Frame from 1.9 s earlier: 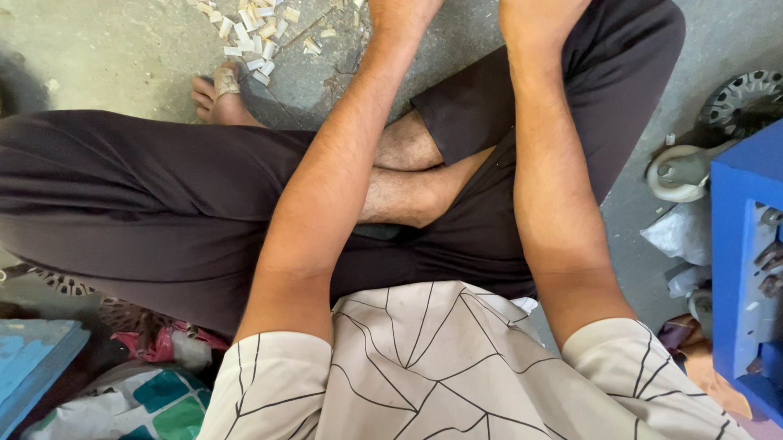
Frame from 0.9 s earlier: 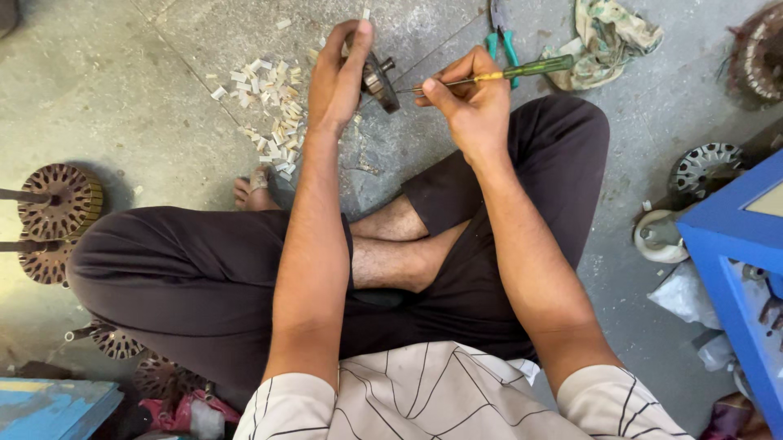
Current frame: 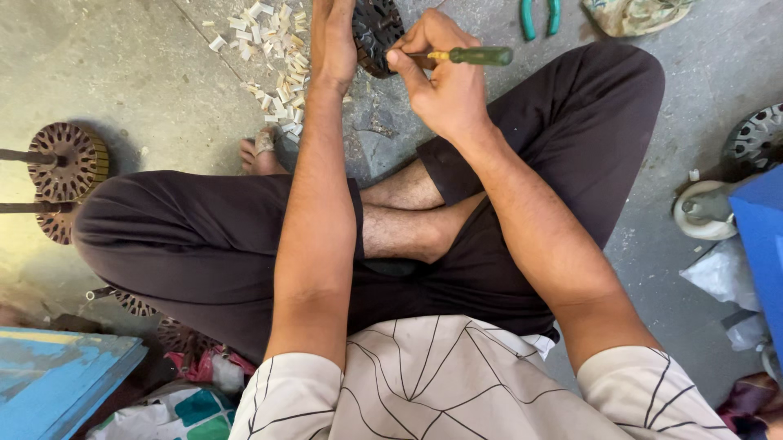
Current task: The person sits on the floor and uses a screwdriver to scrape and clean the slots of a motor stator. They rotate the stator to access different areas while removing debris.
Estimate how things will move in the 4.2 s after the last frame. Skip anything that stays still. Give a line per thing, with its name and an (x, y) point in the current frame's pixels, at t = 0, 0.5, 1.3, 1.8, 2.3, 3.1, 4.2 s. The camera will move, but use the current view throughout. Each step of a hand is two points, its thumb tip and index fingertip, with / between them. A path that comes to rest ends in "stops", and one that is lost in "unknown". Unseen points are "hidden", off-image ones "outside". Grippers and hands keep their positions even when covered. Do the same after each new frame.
black slotted motor stator: (378, 33) (385, 41) (393, 44) (399, 33) (409, 39) (402, 38) (398, 46)
green-handled screwdriver: (443, 55) (471, 74) (462, 62) (457, 54) (479, 29) (475, 55) (475, 61)
left hand: outside (352, 0)/outside (364, 9)/(366, 10) outside (395, 4)/outside (380, 1)/outside (377, 8)/(375, 14)
right hand: (389, 48)/(411, 56) (411, 47)/(432, 59) (407, 53)/(429, 58) (409, 56)/(427, 54) (421, 46)/(445, 50) (424, 57)/(449, 65) (432, 55)/(449, 63)

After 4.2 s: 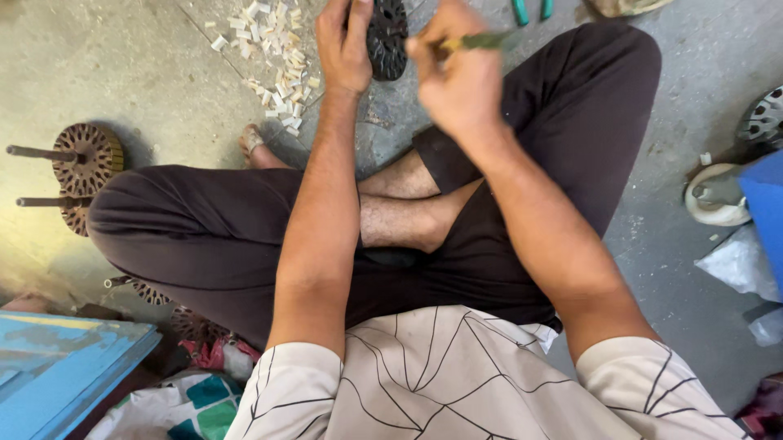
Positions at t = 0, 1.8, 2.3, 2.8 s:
green-handled screwdriver: (454, 43) (401, 47) (447, 46) (350, 127)
right hand: (412, 40)/(428, 46) (380, 56)/(386, 52) (397, 50)/(410, 58) (370, 102)/(359, 76)

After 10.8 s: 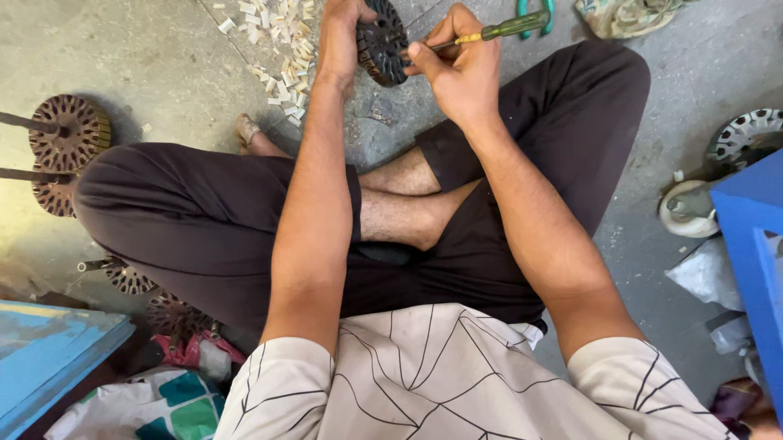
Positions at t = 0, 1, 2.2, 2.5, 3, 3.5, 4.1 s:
black slotted motor stator: (383, 40) (390, 32) (387, 41) (390, 24) (390, 24) (391, 29) (392, 34)
green-handled screwdriver: (470, 38) (400, 131) (467, 44) (451, 50) (410, 102) (450, 38) (439, 45)
left hand: (365, 12)/(364, 12) outside/(363, 0) outside outside outside outside outside
right hand: (413, 42)/(436, 49) (399, 91)/(399, 79) (416, 46)/(436, 55) (405, 43)/(431, 51) (401, 67)/(397, 61) (401, 46)/(425, 49) (403, 48)/(425, 55)

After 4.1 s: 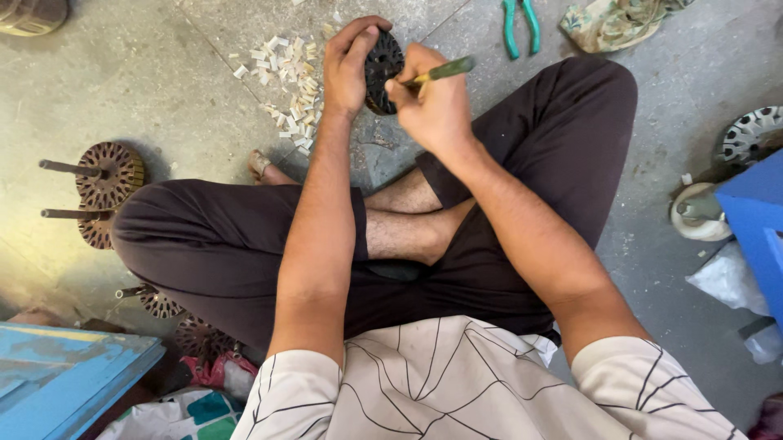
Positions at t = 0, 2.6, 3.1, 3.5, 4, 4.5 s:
black slotted motor stator: (383, 70) (363, 72) (370, 65) (374, 53) (374, 55) (379, 59)
green-handled screwdriver: (423, 77) (437, 73) (448, 68) (432, 84) (412, 92) (414, 95)
left hand: (372, 31)/(385, 29) (329, 35)/(342, 43) (332, 25)/(349, 35) (352, 18)/(373, 21) (351, 16)/(376, 18) (363, 18)/(385, 24)
right hand: (392, 82)/(411, 87) (396, 62)/(408, 70) (402, 64)/(420, 72) (398, 64)/(418, 72) (392, 79)/(400, 78) (394, 78)/(405, 85)

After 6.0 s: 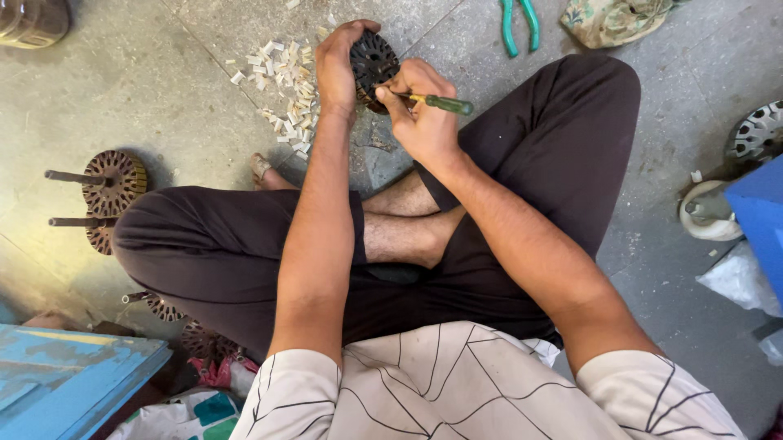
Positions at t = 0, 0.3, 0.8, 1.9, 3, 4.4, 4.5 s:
black slotted motor stator: (373, 68) (375, 70) (377, 75) (379, 64) (361, 70) (359, 57) (360, 55)
green-handled screwdriver: (420, 98) (455, 79) (430, 73) (379, 167) (422, 98) (432, 111) (438, 103)
left hand: (353, 30)/(374, 30) (348, 35)/(358, 48) (351, 44)/(353, 49) (356, 31)/(371, 24) (313, 45)/(334, 47) (307, 34)/(320, 27) (310, 33)/(326, 19)
right hand: (381, 88)/(403, 95) (401, 72)/(423, 82) (390, 80)/(412, 82) (382, 132)/(377, 121) (370, 78)/(395, 86) (376, 86)/(405, 101) (378, 85)/(411, 95)

